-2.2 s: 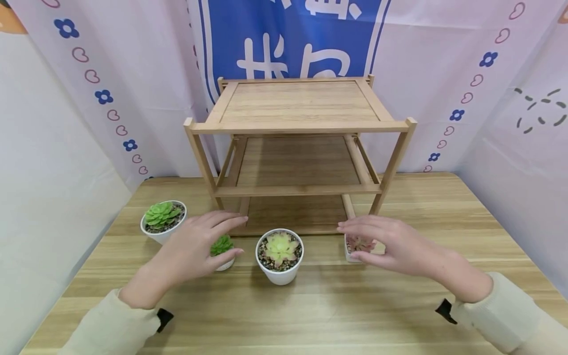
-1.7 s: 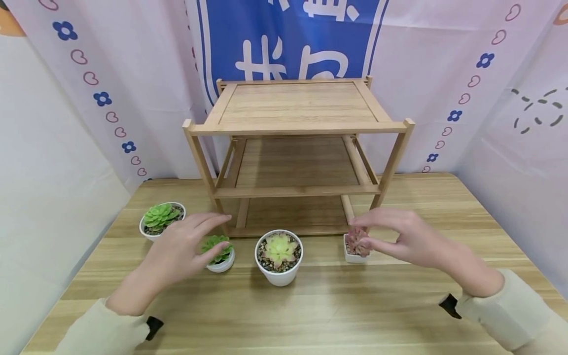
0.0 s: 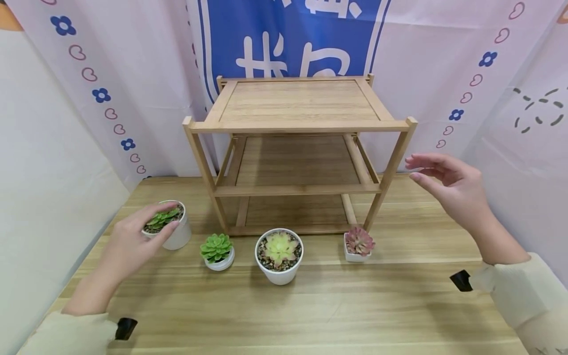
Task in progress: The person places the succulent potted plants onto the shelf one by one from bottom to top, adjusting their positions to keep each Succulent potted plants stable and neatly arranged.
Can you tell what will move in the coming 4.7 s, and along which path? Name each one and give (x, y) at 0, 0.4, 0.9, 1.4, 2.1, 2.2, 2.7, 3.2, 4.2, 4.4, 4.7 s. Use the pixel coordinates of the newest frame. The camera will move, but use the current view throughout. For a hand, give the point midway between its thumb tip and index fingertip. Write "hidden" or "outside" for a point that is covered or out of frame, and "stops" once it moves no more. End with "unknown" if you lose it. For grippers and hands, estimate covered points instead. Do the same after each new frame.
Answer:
left hand: (171, 214) (147, 204) (144, 205) (161, 210) (189, 220) (193, 222) (217, 230) (229, 233) (251, 242) (253, 244) (255, 249)
right hand: (403, 168) (399, 158) (393, 155) (389, 155) stops

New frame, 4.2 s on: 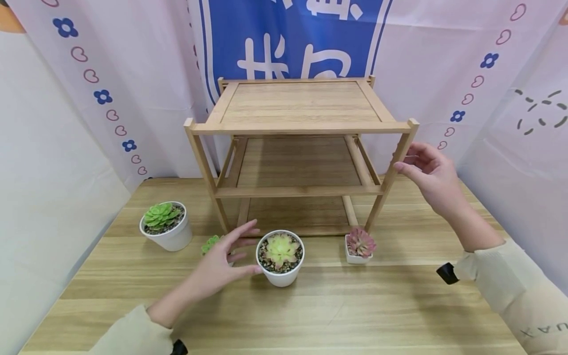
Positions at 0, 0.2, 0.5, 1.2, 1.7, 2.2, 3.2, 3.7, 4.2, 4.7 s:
pale yellow-green succulent in large round white pot: (280, 257) (280, 257) (280, 257) (280, 257) (281, 257) (281, 257) (279, 249) (280, 244) (290, 237) (297, 231)
left hand: (252, 243) (254, 245) (256, 251) (263, 250) (273, 257) (273, 257) (271, 248) (272, 242) (282, 236) (290, 229)

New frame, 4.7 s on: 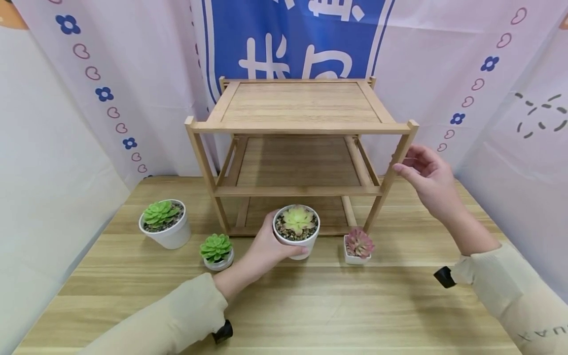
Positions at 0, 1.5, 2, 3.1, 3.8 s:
pale yellow-green succulent in large round white pot: (296, 231) (310, 218) (315, 211) (326, 207) (328, 206)
left hand: (289, 228) (302, 214) (310, 208) (319, 203) (323, 201)

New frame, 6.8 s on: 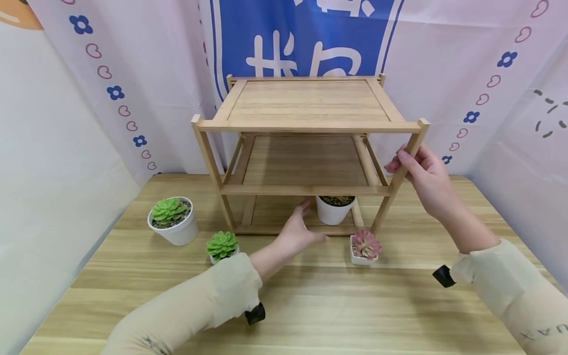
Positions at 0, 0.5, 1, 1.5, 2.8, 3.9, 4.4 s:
left hand: (310, 218) (306, 215) (294, 216) (282, 220) (232, 214) (206, 225) (206, 236)

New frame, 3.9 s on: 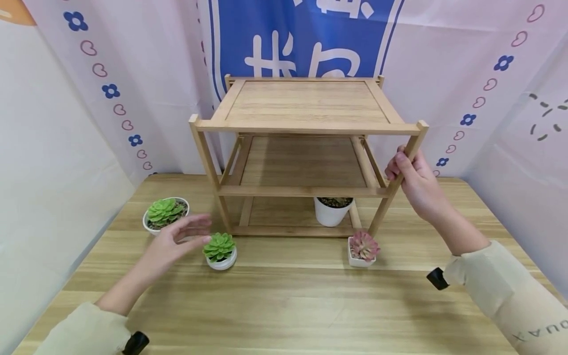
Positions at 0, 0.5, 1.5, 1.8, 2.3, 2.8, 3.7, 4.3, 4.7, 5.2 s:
green succulent in small round white pot: (220, 251) (220, 251) (220, 251) (221, 252) (220, 253) (222, 252) (234, 245) (244, 239) (250, 230) (262, 222)
left hand: (202, 227) (202, 237) (212, 251) (216, 252) (216, 254) (218, 253) (230, 245) (237, 239) (243, 230) (257, 225)

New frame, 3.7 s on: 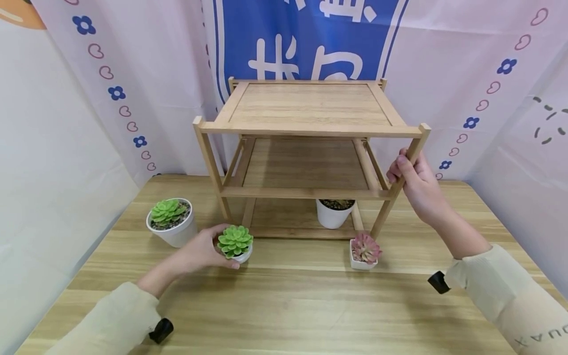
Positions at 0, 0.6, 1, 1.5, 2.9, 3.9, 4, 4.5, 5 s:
green succulent in small round white pot: (236, 246) (246, 239) (252, 230) (264, 223) (280, 208) stops
left hand: (232, 246) (239, 239) (245, 230) (259, 226) (274, 208) (272, 202) stops

